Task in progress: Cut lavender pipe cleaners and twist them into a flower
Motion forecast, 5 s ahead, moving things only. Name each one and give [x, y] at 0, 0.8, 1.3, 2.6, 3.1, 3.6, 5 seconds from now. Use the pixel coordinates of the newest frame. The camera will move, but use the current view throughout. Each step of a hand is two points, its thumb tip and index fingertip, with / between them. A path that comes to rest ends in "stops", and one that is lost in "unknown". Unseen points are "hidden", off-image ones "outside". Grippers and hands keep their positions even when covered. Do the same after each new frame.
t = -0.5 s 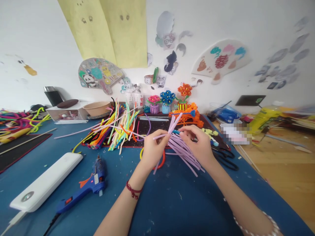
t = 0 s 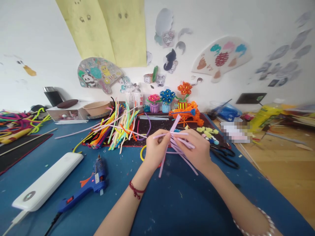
lavender pipe cleaner flower: [171, 134] [173, 133] [177, 134] [178, 133] [175, 134] [177, 138] [177, 143]
left hand: [172, 135]/[173, 137] [176, 137]/[176, 132] [179, 138]/[180, 136] [180, 137]/[180, 136] [175, 136]/[173, 137] [178, 138]/[177, 139] [183, 141]/[178, 143]
right hand: [178, 138]/[173, 138] [176, 137]/[175, 137] [182, 137]/[181, 139] [181, 133]/[180, 135] [176, 138]/[175, 138] [177, 138]/[178, 143] [193, 127]/[182, 138]

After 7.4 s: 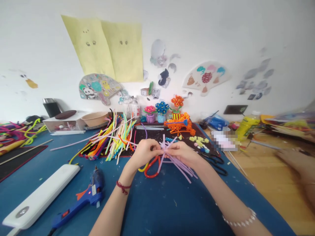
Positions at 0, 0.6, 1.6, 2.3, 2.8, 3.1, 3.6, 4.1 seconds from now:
lavender pipe cleaner flower: [164, 150] [161, 144] [160, 147] [160, 147] [160, 147] [161, 146] [163, 147] [162, 150]
left hand: [165, 151]/[160, 153] [160, 143]/[155, 150] [162, 147]/[156, 154] [163, 145]/[155, 154] [163, 142]/[155, 154] [164, 145]/[160, 151] [163, 147]/[163, 148] [162, 150]/[162, 152]
right hand: [166, 152]/[165, 153] [161, 145]/[160, 148] [160, 149]/[159, 150] [161, 147]/[157, 150] [160, 148]/[159, 152] [162, 148]/[161, 152] [163, 148]/[163, 154] [163, 152]/[162, 157]

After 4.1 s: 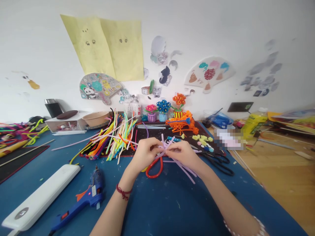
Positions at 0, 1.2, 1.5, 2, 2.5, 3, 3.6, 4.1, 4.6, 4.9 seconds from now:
lavender pipe cleaner flower: [164, 149] [165, 145] [166, 146] [168, 148] [164, 144] [166, 146] [171, 148] [163, 135] [169, 140] [169, 142]
left hand: [163, 149]/[164, 151] [165, 144]/[165, 148] [164, 146]/[165, 149] [167, 148]/[167, 151] [166, 144]/[162, 153] [167, 146]/[166, 149] [169, 146]/[169, 149] [161, 135]/[162, 140] [168, 140]/[168, 143] [169, 143]/[168, 147]
right hand: [165, 152]/[164, 157] [168, 146]/[165, 147] [167, 149]/[165, 154] [168, 150]/[168, 156] [169, 149]/[163, 148] [169, 147]/[166, 152] [171, 149]/[172, 154] [185, 136]/[167, 133] [169, 141]/[169, 142] [169, 142]/[170, 147]

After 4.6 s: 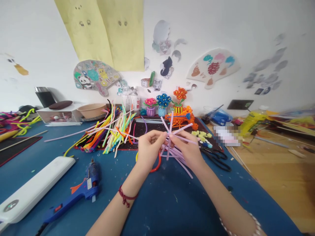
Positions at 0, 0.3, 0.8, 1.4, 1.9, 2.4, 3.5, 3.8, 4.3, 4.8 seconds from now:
lavender pipe cleaner flower: [169, 134] [170, 137] [174, 141] [170, 138] [175, 141] [175, 139] [168, 144] [168, 146] [169, 145] [165, 143]
left hand: [168, 134]/[168, 138] [169, 137]/[167, 141] [170, 146]/[172, 148] [171, 137]/[169, 144] [170, 145]/[173, 147] [171, 138]/[171, 152] [169, 147]/[161, 148] [169, 153]/[158, 152] [169, 146]/[163, 148] [165, 142]/[162, 150]
right hand: [170, 136]/[169, 137] [169, 137]/[170, 142] [171, 141]/[173, 145] [173, 142]/[169, 145] [171, 142]/[172, 146] [175, 138]/[176, 144] [169, 144]/[169, 151] [167, 146]/[170, 154] [167, 146]/[168, 149] [168, 144]/[166, 148]

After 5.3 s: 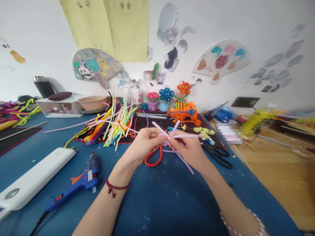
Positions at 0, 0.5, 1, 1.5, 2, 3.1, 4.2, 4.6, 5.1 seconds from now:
lavender pipe cleaner flower: [168, 138] [167, 139] [177, 141] [174, 135] [169, 138] [172, 136] [176, 143] [180, 142] [173, 138]
left hand: [171, 137]/[168, 141] [171, 140]/[165, 146] [174, 143]/[175, 143] [169, 132]/[170, 135] [171, 137]/[163, 143] [167, 132]/[167, 135] [177, 144]/[175, 147] [178, 141]/[175, 146] [172, 131]/[168, 144]
right hand: [169, 139]/[169, 145] [170, 142]/[170, 150] [174, 141]/[179, 148] [176, 135]/[177, 141] [170, 143]/[167, 145] [176, 139]/[174, 141] [174, 143]/[175, 149] [177, 143]/[178, 149] [174, 140]/[176, 147]

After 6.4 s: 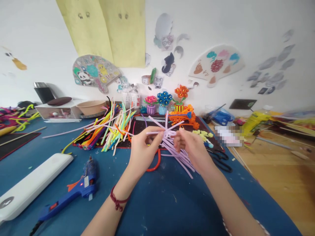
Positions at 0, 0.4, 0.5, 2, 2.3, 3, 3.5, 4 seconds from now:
lavender pipe cleaner flower: [166, 132] [169, 136] [169, 137] [175, 134] [176, 137] [175, 139] [175, 141] [172, 142]
left hand: [164, 134]/[165, 132] [170, 141]/[172, 140] [171, 142]/[173, 140] [172, 142]/[174, 132] [176, 149]/[177, 142] [181, 156]/[183, 154] [180, 153]/[180, 152] [176, 147]/[164, 152]
right hand: [179, 129]/[175, 140] [172, 137]/[171, 136] [172, 137]/[170, 134] [176, 137]/[172, 134] [175, 137]/[172, 138] [174, 137]/[172, 142] stops

